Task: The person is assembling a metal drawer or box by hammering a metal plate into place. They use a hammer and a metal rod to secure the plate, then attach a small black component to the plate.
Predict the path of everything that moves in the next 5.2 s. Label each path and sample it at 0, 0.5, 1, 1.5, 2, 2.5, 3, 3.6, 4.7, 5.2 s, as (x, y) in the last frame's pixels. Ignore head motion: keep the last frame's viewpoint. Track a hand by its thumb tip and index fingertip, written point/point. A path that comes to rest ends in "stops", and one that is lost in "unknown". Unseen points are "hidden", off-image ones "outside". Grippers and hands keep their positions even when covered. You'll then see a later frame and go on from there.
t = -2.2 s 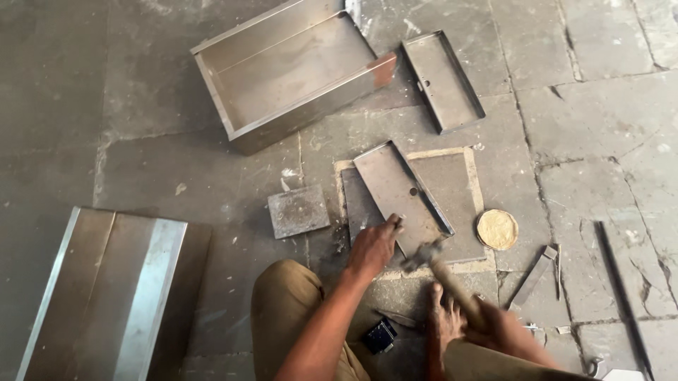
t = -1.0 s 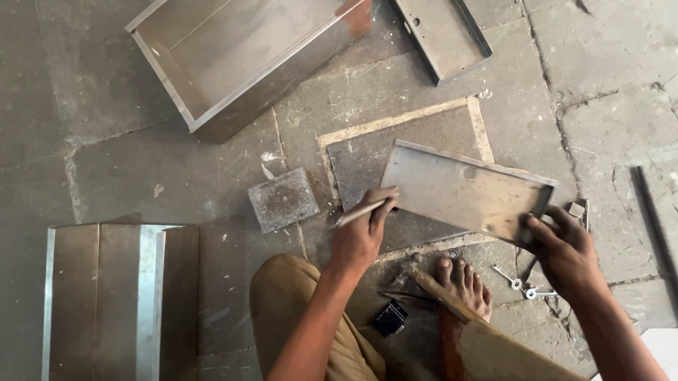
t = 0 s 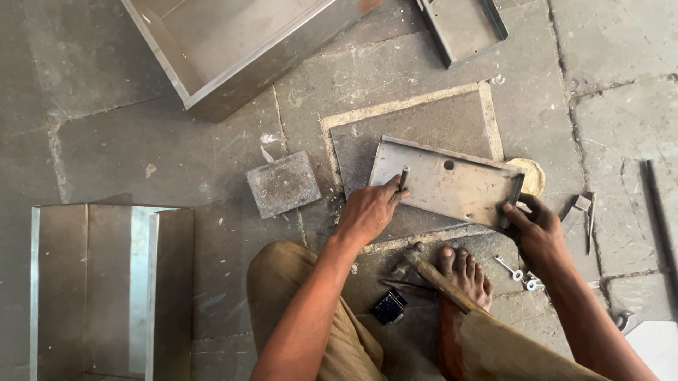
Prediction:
shallow rectangular metal plate with folded rims and holes: (446, 184) (440, 176) (440, 176) (440, 176) (397, 118) (391, 135) (392, 134) (395, 135) (395, 135) (393, 150)
ball-peen hammer with wooden handle: (445, 286) (446, 289) outside (669, 293) (447, 280) (447, 280) (447, 280) (598, 228) (453, 282) (453, 282)
thin pointed metal punch rod: (403, 182) (408, 184) (414, 182) (413, 186) (395, 169) (378, 140) (399, 181) (404, 177) (406, 204) (497, 228)
left hand: (403, 191)/(404, 183) (407, 194)/(406, 183) (407, 188)/(407, 179) (410, 193)/(409, 182) (410, 170)/(411, 167) (400, 156)/(400, 158) (402, 192)/(397, 188) (403, 191)/(400, 178) (418, 214)/(412, 212) (379, 171)/(353, 168)
right hand: (507, 205)/(506, 195) (474, 287)/(483, 266) (455, 274)/(459, 249) (496, 265)/(499, 238) (466, 221)/(467, 203) (424, 190)/(431, 178) (430, 191)/(440, 178) (516, 274)/(544, 264) (458, 273)/(468, 251) (491, 230)/(494, 227)

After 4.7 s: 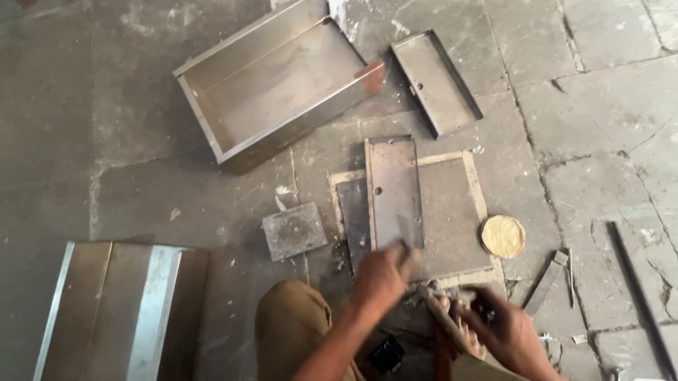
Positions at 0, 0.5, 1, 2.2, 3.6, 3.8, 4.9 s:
shallow rectangular metal plate with folded rims and holes: (394, 195) (393, 206) (408, 206) (403, 229) (403, 224) (406, 224) (407, 228)
thin pointed metal punch rod: (405, 251) (483, 273) (543, 254) (491, 214) (448, 198) (487, 234) (430, 235)
left hand: (416, 258)/(410, 258) (381, 224)/(359, 222) (396, 244)/(393, 215) (441, 260)/(418, 199) (444, 256)/(419, 194) (447, 253)/(420, 193) (435, 248)/(423, 195)
right hand: (453, 315)/(461, 297) (478, 274)/(481, 273) (530, 251)/(536, 249) (480, 214)/(483, 212) (452, 200)/(451, 199) (482, 214)/(481, 212) (436, 229)/(435, 231)

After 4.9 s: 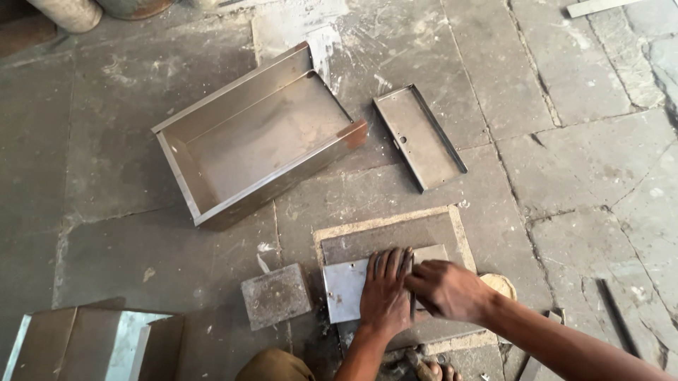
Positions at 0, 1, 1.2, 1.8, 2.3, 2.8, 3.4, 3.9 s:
shallow rectangular metal plate with folded rims and holes: (387, 284) (397, 284) (411, 282) (422, 282) (421, 272) (425, 278) (424, 266) (428, 265)
thin pointed metal punch rod: (412, 291) (453, 275) (439, 237) (403, 249) (395, 261) (410, 261) (391, 264) (366, 231)
left hand: (417, 301)/(404, 246) (433, 315)/(409, 250) (450, 317)/(424, 253) (460, 296)/(426, 255) (451, 279)/(427, 253) (458, 291)/(438, 259) (442, 280)/(432, 238) (441, 287)/(425, 255)
right hand: (418, 285)/(417, 286) (444, 262)/(441, 262) (424, 242)/(424, 238) (380, 251)/(375, 246) (379, 270)/(377, 246) (399, 257)/(399, 250) (381, 267)/(383, 257) (356, 246)/(362, 251)

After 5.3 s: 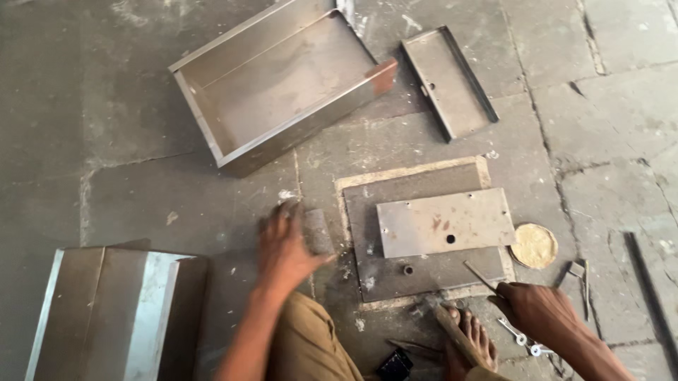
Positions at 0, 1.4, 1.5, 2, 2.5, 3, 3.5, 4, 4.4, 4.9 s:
shallow rectangular metal plate with folded rims and holes: (446, 223) (447, 219) (418, 231) (388, 237) (387, 235) (386, 234) (387, 232) (387, 236) (395, 234) (396, 234)
ball-peen hammer with wooden handle: (459, 339) (459, 339) (459, 339) (450, 343) outside (612, 332) (545, 308) (496, 279) (497, 283) (591, 294)
thin pointed metal punch rod: (487, 284) (475, 313) stops
left hand: (331, 260)/(299, 201) (418, 263)/(387, 177) (409, 284)/(393, 188) (391, 285)/(401, 201) (387, 278)/(404, 202) (389, 277)/(404, 200) (391, 279)/(405, 203) (392, 277)/(405, 202) (401, 280)/(402, 199) (400, 277)/(399, 202)
right hand: (489, 296)/(502, 294) (444, 258)/(440, 190) (408, 273)/(408, 205) (467, 345)/(478, 317) outside (565, 354)/(570, 359) (518, 335)/(538, 335) (502, 321)/(518, 322) (500, 321)/(516, 320) (525, 298)/(532, 309)

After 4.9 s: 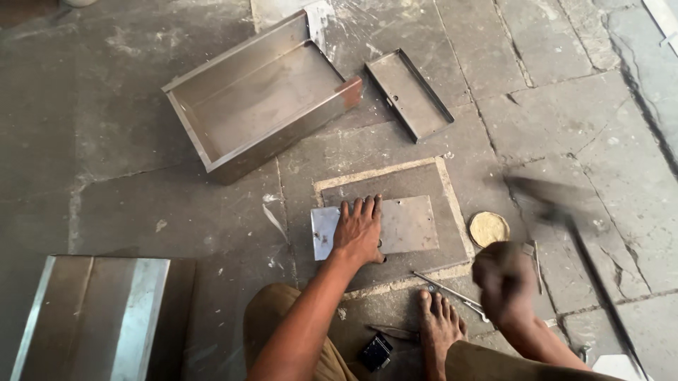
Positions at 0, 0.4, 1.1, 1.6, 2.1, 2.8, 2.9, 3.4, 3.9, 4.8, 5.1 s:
shallow rectangular metal plate with folded rims and holes: (375, 228) (377, 227) (378, 227) (383, 226) (426, 216) (430, 216) (430, 214) (433, 212) (442, 212) (428, 215) (452, 183)
ball-peen hammer with wooden handle: (527, 233) (549, 244) (448, 232) (448, 242) (581, 251) (435, 223) (443, 220) (579, 184) (485, 214) (470, 274) (531, 307)
left hand: (381, 264)/(376, 195) (381, 261)/(377, 195) (384, 261)/(379, 194) (342, 270)/(326, 204) (380, 262)/(367, 198) (384, 257)/(370, 194) (385, 258)/(371, 195) (390, 255)/(373, 187) (391, 254)/(375, 189) (402, 253)/(406, 192) (425, 240)/(402, 196)
right hand: (481, 249)/(489, 259) (498, 263)/(490, 269) (455, 261)/(473, 267) (450, 261)/(460, 265) (486, 239)/(482, 228) (443, 249)/(459, 252) (450, 252)/(465, 256) (503, 233)/(500, 234) (469, 250)/(480, 250) (470, 310)/(484, 307) (511, 330)/(533, 312)

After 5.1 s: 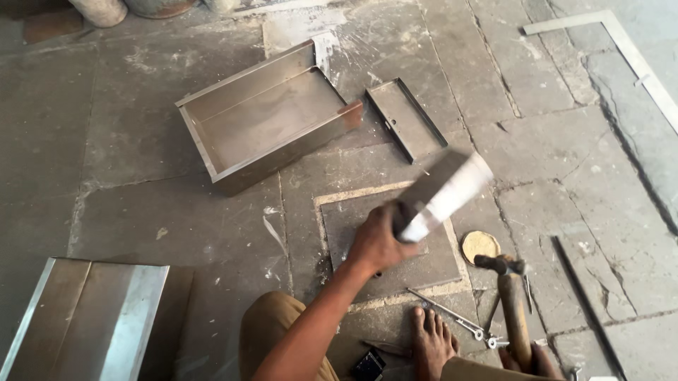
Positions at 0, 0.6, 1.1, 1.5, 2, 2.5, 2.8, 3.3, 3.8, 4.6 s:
shallow rectangular metal plate with folded rims and holes: (443, 195) (354, 203) (353, 206) (371, 213) (369, 217) (378, 263) (380, 268) (381, 267) (386, 276) (381, 241)
ball-peen hammer with wooden handle: (515, 315) (422, 268) (436, 246) (434, 263) (437, 267) (462, 246) (434, 262) (434, 270) (426, 250) (504, 249)
left hand: (417, 247)/(396, 206) (367, 224)/(356, 221) (367, 227)/(361, 233) (375, 238)/(360, 239) (375, 245)/(359, 245) (372, 272)/(355, 282) (375, 271)/(354, 279) (375, 276)/(358, 285) (379, 281)/(358, 290) (359, 263)/(385, 248)
right hand: (497, 340)/(518, 323) (430, 296)/(429, 261) (441, 284)/(442, 249) (438, 293)/(435, 259) (443, 300)/(446, 269) (461, 289)/(472, 255) (436, 295)/(440, 260) (441, 299)/(438, 266) (431, 279)/(431, 244) (497, 292)/(520, 255)

